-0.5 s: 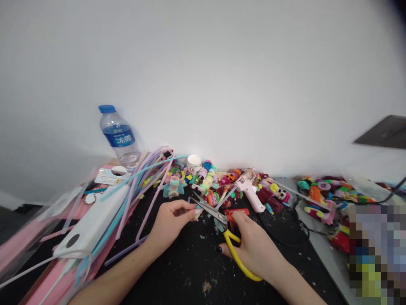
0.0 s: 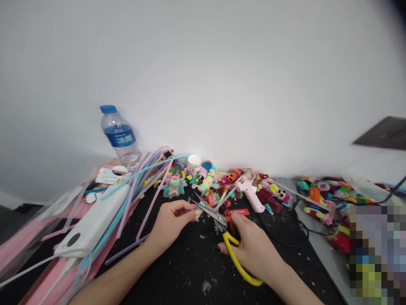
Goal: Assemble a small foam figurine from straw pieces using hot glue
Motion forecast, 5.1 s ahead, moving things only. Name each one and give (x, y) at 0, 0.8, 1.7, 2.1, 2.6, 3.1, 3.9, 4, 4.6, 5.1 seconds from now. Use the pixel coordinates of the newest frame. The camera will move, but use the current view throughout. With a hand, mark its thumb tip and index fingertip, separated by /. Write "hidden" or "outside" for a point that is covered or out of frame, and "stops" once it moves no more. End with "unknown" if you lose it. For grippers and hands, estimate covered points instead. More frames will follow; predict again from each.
scissors with red and yellow handles: (226, 225) (227, 226) (240, 214) (266, 241) (270, 251) stops
small light blue fuzzy roll: (198, 213) (199, 214) (201, 207) (198, 207) (206, 225) (208, 225) (197, 213) (196, 211) (193, 213) (197, 212)
left hand: (199, 212)/(197, 213) (201, 212)/(199, 213) (202, 213)/(197, 205) (201, 214)/(193, 205) (206, 229)/(199, 223) (208, 234)/(201, 224) (201, 218)/(191, 219) (201, 216)/(188, 217) (199, 215)/(183, 215) (199, 219)/(195, 212)
right hand: (222, 246)/(232, 232) (224, 240)/(237, 237) (236, 223)/(244, 219) (277, 250)/(267, 240) (208, 237)/(211, 221) (213, 227)/(211, 218) (231, 218)/(224, 220) (228, 220)/(221, 222) (218, 224)/(211, 230) (215, 223)/(209, 230)

